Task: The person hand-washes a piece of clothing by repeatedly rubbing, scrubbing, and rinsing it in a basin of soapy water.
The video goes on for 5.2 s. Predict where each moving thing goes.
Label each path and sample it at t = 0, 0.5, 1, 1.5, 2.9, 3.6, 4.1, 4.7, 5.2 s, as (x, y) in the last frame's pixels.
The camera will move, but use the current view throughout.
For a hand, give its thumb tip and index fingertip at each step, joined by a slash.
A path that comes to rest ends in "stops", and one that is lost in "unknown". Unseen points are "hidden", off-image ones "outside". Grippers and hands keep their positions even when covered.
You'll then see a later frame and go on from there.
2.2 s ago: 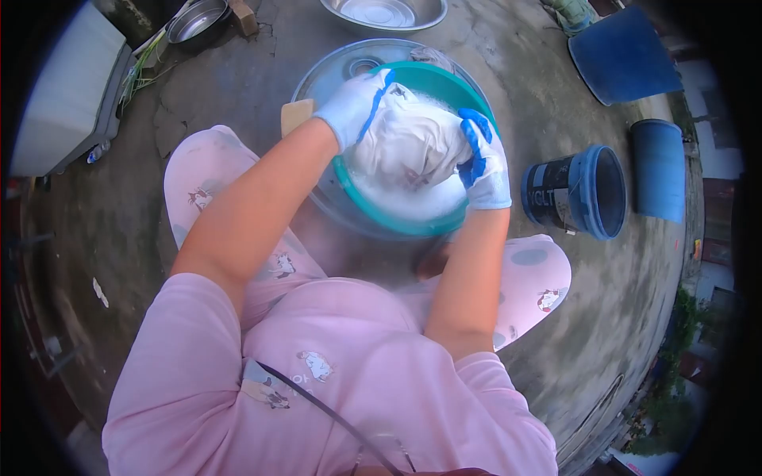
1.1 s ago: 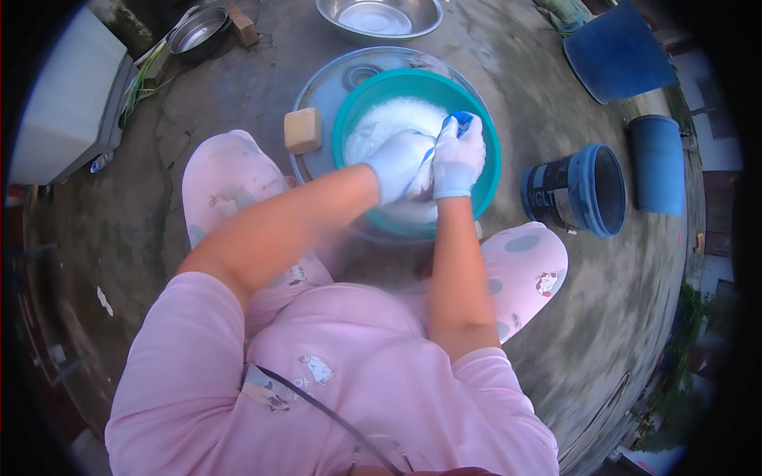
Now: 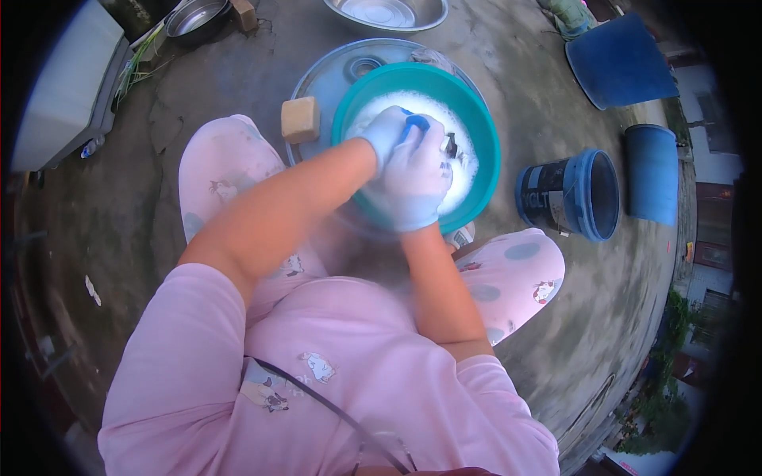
white garment with dark red print: (401, 157) (415, 167) (411, 159) (420, 130) (416, 168) (413, 167) (406, 158) (401, 165) (407, 159)
left hand: (431, 120)/(441, 130) (428, 136)/(433, 142) (420, 111)/(429, 131) (416, 71)/(425, 78) (434, 148)/(439, 161) (428, 143)/(432, 153) (413, 122)/(427, 133) (418, 122)/(428, 131) (420, 96)/(430, 120)
right hand: (425, 126)/(434, 121) (445, 119)/(448, 120) (467, 118)/(454, 119) (506, 113)/(499, 103) (456, 127)/(451, 121) (448, 122)/(445, 119) (396, 128)/(399, 119) (431, 126)/(431, 120) (476, 112)/(465, 107)

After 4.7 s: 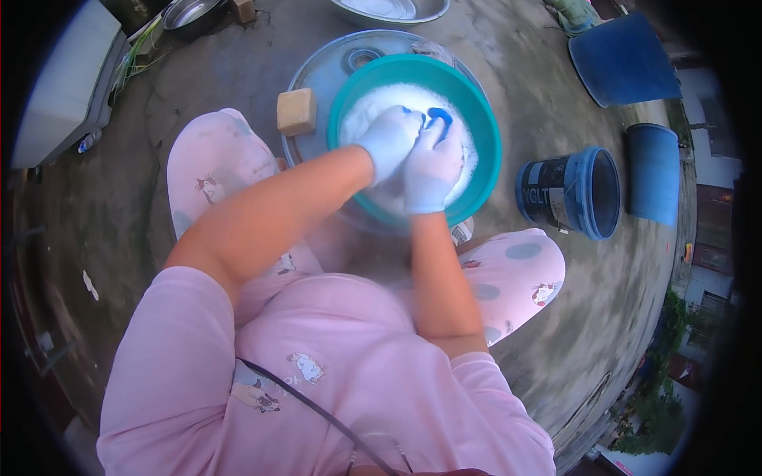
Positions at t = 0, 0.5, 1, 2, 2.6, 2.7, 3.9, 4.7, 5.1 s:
white garment with dark red print: (402, 161) (409, 155) (397, 125) (420, 144) (415, 152) (421, 153) (411, 138) (417, 136) (424, 136)
left hand: (422, 117)/(431, 126) (424, 90)/(435, 115) (402, 74)/(418, 73) (418, 115)/(430, 119) (415, 116)/(424, 124) (416, 115)/(427, 123) (414, 81)/(422, 75) (430, 74)/(432, 81) (417, 93)/(428, 96)
right hand: (435, 121)/(436, 114) (482, 109)/(471, 102) (431, 113)/(429, 112) (410, 119)/(416, 104) (429, 116)/(431, 112) (423, 117)/(427, 112) (449, 115)/(458, 99) (474, 110)/(463, 104) (403, 114)/(411, 92)

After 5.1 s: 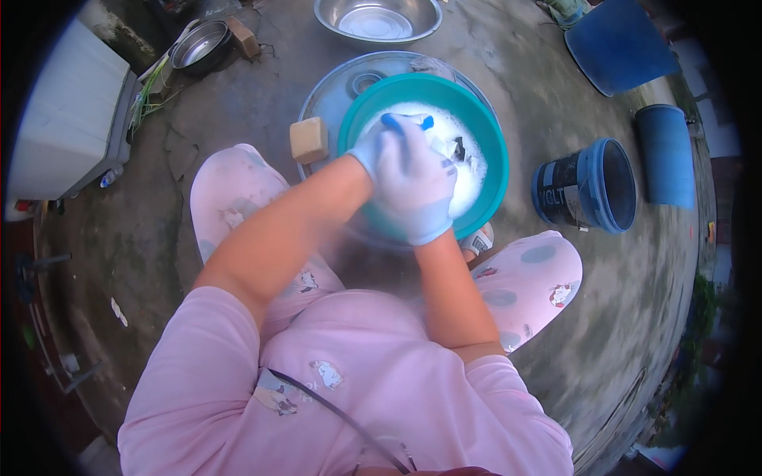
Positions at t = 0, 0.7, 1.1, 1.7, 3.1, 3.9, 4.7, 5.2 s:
white garment with dark red print: (429, 155) (427, 187) (432, 187) (426, 184) (413, 172) (416, 159) (401, 187) (423, 189)
left hand: (419, 114)/(429, 116) (436, 143)/(445, 152) (439, 159)/(447, 166) (434, 142)/(444, 148) (407, 137)/(403, 132) (430, 128)/(437, 126) (423, 148)/(441, 154) (422, 150)/(437, 159)
right hand: (406, 136)/(411, 115) (449, 135)/(449, 130) (454, 135)/(452, 134) (449, 137)/(445, 133) (417, 138)/(428, 127) (431, 107)/(435, 102) (438, 136)/(441, 134) (441, 137)/(444, 135)

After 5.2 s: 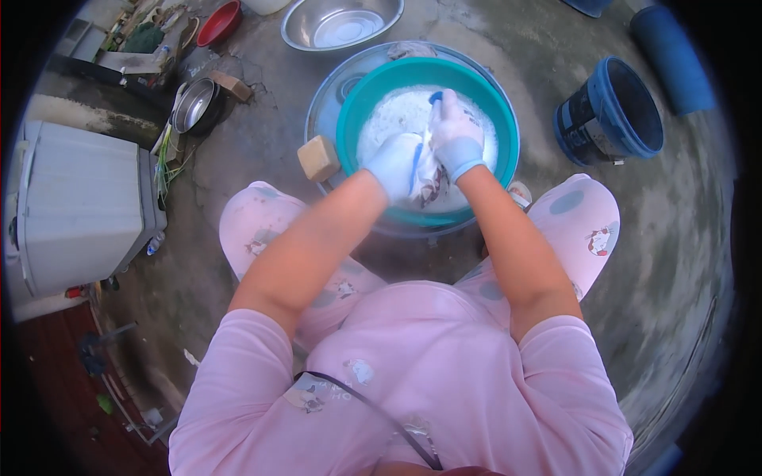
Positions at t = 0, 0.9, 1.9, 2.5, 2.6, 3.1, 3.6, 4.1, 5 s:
white garment with dark red print: (429, 169) (397, 173) (411, 167) (387, 140) (422, 130) (425, 171) (433, 136) (415, 169) (405, 159)
left hand: (414, 131)/(434, 135) (409, 128)/(428, 127) (401, 117)/(423, 113) (371, 95)/(385, 93) (379, 103)/(396, 106) (418, 126)/(434, 128) (407, 121)/(425, 118) (407, 125)/(422, 127) (394, 118)/(406, 119)
right hand: (421, 113)/(426, 109) (400, 123)/(403, 114) (413, 109)/(417, 103) (405, 107)/(407, 85) (387, 119)/(387, 90) (430, 97)/(432, 84) (386, 133)/(388, 111) (422, 108)/(430, 91) (421, 91)/(404, 96)

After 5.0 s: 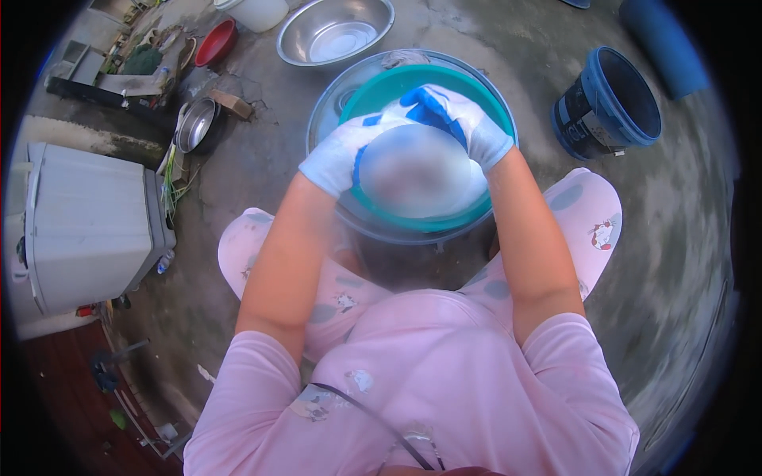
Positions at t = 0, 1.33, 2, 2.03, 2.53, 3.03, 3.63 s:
white garment with dark red print: (411, 164) (426, 175) (429, 181) (427, 182) (425, 160) (424, 179) (420, 161)
left hand: (398, 124)/(409, 125) (420, 123)/(444, 127) (418, 124)/(442, 126) (417, 124)/(441, 125) (418, 132)/(435, 130) (413, 127)/(433, 126) (393, 110)/(417, 114)
right hand: (423, 96)/(407, 102) (421, 112)/(425, 104) (424, 112)/(430, 101) (424, 115)/(429, 103) (401, 128)/(403, 115) (426, 108)/(428, 102) (454, 72)/(441, 72)

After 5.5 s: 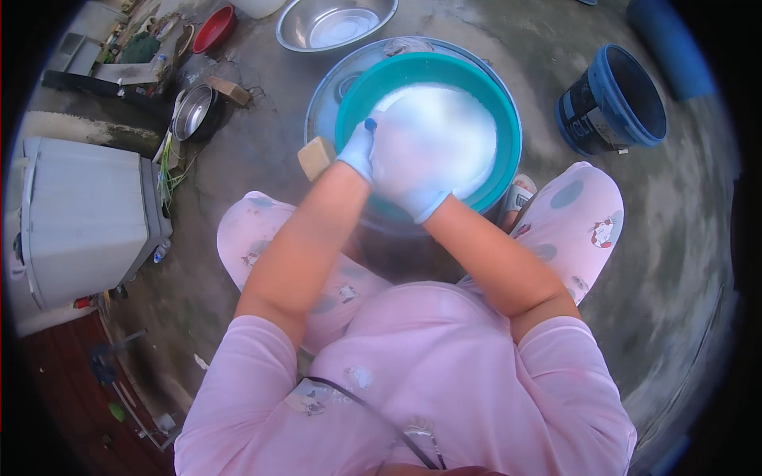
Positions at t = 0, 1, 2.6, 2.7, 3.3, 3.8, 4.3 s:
white garment with dark red print: (429, 143) (415, 127) (421, 148) (422, 148) (423, 154) (400, 145) (417, 156)
left hand: (388, 115)/(416, 116) (381, 112)/(390, 106) (395, 111)/(389, 113) (397, 112)/(390, 114) (400, 121)/(394, 116) (394, 105)/(414, 96) (411, 116)/(418, 109)
right hand: (402, 126)/(409, 108) (350, 139)/(362, 129) (424, 96)/(427, 95) (425, 100)/(428, 98) (423, 103)/(421, 96) (371, 96)/(378, 86) (404, 86)/(409, 81)

